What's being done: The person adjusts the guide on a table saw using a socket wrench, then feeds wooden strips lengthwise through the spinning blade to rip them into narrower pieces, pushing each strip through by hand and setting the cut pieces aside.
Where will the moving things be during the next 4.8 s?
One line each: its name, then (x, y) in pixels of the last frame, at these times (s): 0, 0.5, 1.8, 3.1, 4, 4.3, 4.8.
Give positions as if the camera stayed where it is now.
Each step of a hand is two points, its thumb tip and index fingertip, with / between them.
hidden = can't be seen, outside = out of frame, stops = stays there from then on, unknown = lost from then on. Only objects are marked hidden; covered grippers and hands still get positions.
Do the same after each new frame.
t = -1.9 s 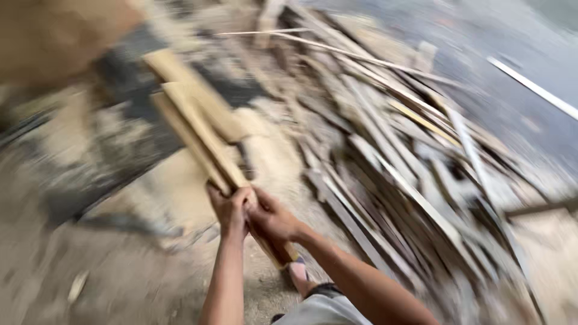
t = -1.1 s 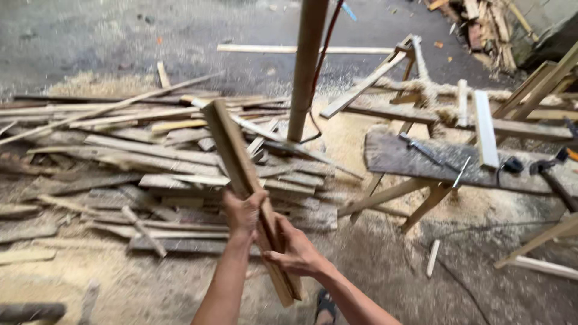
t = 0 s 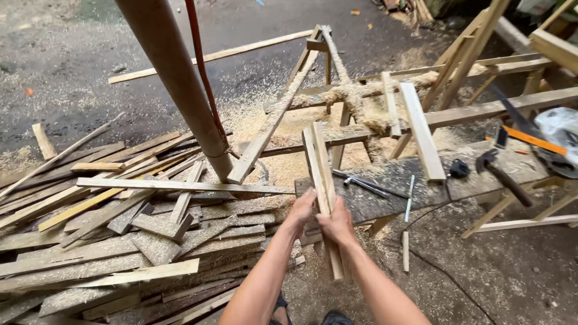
short wooden strip: (327, 199) (346, 143) (286, 200) outside outside outside hidden
left hand: (314, 192)/(318, 190) (338, 165)/(334, 158) (318, 206)/(289, 203) outside outside outside unknown
right hand: (321, 215)/(330, 202) (342, 175)/(348, 170) (332, 225)/(317, 237) outside outside outside outside

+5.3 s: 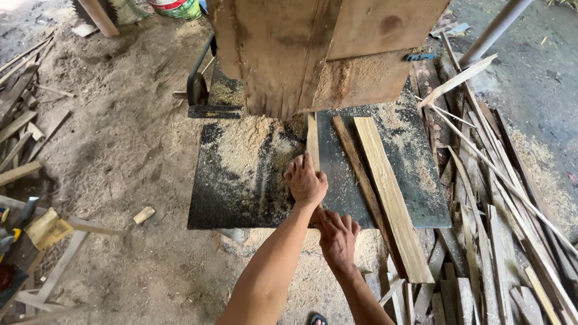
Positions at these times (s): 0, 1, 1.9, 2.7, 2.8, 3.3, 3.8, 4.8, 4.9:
short wooden strip: (313, 153) (312, 139) (333, 204) (316, 181) (315, 178) (313, 163) (312, 146) (311, 135) (311, 140)
left hand: (318, 172)/(304, 151) (312, 161)/(305, 162) (333, 191)/(337, 187) (323, 192)/(307, 174) (322, 190)/(306, 171) (319, 178)/(306, 162) (318, 163)/(305, 146) (303, 164)/(303, 164) (304, 164)/(299, 169)
right hand: (318, 223)/(319, 206) (322, 181)/(316, 162) (358, 262)/(359, 238) (315, 234)/(321, 224) (314, 231)/(322, 219) (311, 218)/(319, 206) (310, 201)/(319, 190) (303, 165)/(315, 154) (305, 174)/(313, 168)

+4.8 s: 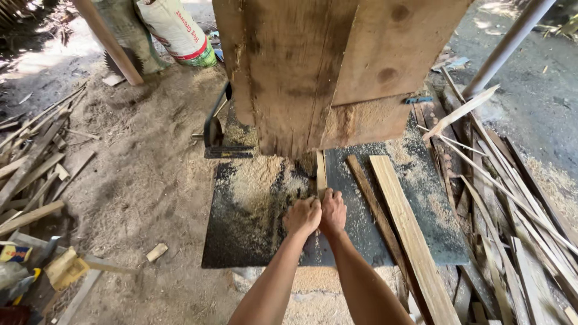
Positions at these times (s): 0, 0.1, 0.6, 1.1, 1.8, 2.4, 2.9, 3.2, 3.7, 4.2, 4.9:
short wooden strip: (322, 173) (322, 179) (347, 237) (378, 267) outside outside hidden hidden hidden hidden hidden
wide pale and thin dark wood offcuts: (406, 237) (406, 237) (406, 237) (415, 232) outside outside stops
left hand: (315, 202)/(315, 202) (316, 202)/(312, 207) (352, 237)/(335, 223) (368, 263)/(357, 245) outside/(499, 320) outside outside unknown
right hand: (315, 203)/(327, 192) (317, 212)/(326, 206) (358, 271)/(357, 266) (398, 283)/(411, 250) outside outside unknown

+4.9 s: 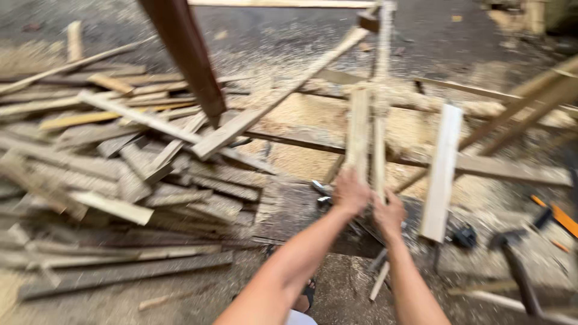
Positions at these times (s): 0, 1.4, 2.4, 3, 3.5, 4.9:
short wooden strip: (379, 158) (327, 162) hidden hidden hidden hidden
pair of short wooden strips: (358, 144) (318, 161) hidden hidden hidden hidden
long pale wooden plank: (172, 131) (172, 131) (173, 128) (68, 133) outside outside
left hand: (366, 189)/(350, 165) (173, 203)/(175, 196) (193, 186)/(200, 180) (123, 191)/(135, 188) outside outside
right hand: (374, 193)/(385, 185) (211, 170)/(210, 173) (233, 160)/(241, 153) (163, 165)/(168, 165) (7, 227)/(13, 233) outside

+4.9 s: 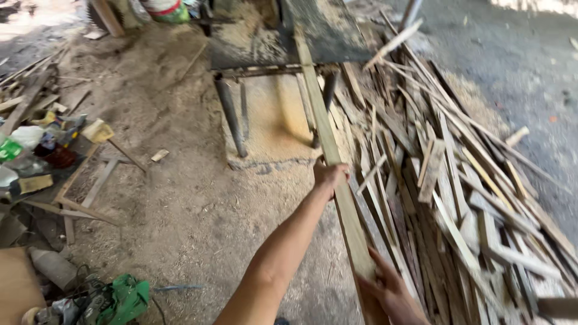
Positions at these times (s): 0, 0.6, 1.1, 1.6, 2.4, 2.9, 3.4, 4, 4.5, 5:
long pale wooden plank: (338, 181) (320, 174) (312, 152) (307, 135) (305, 124) (303, 111) (301, 104) (298, 92) (295, 81) (289, 58)
left hand: (349, 162)/(333, 156) (330, 161)/(303, 138) (320, 148)/(295, 128) (316, 128)/(292, 107) (311, 107)/(289, 90) (308, 96)/(288, 79) (306, 86)/(286, 69) (302, 73)/(284, 58) (297, 61)/(282, 49) (301, 69)/(283, 53)
right hand: (361, 274)/(368, 252) (349, 256)/(347, 237) (334, 235)/(338, 223) (329, 209)/(331, 198) (320, 174)/(323, 167) (317, 160)/(319, 152) (314, 143)/(318, 139) (309, 126)/(314, 123) (307, 116)/(310, 111) (299, 99)/(304, 96)

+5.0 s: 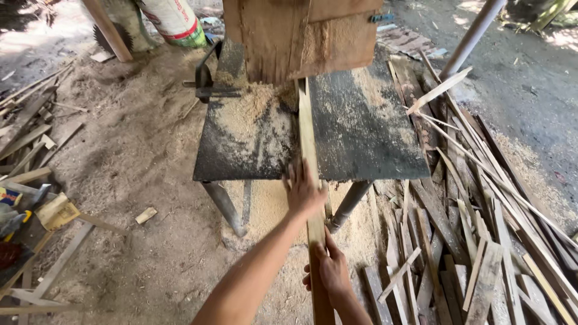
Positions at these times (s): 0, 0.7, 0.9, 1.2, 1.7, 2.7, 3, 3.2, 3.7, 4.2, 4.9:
long pale wooden plank: (309, 153) (306, 137) (305, 131) (306, 129) (305, 125) (305, 115) (307, 113) (309, 112) (313, 109) (320, 96) (320, 96)
left hand: (324, 180)/(301, 153) (321, 162)/(301, 135) (320, 156)/(302, 129) (320, 148)/(301, 120) (314, 171)/(305, 152) (307, 146)/(304, 129) (306, 138)/(303, 120) (305, 133)/(305, 117) (307, 133)/(309, 123) (269, 157)/(268, 147) (136, 100)/(140, 86)
right hand: (318, 242)/(325, 228) (312, 202)/(318, 190) (311, 198)/(319, 183) (314, 263)/(325, 233) (317, 226)/(317, 208) (311, 175)/(312, 160) (310, 164)/(312, 148) (312, 158)/(312, 143) (302, 156)/(318, 136) (284, 178)/(293, 162) (157, 115)/(165, 109)

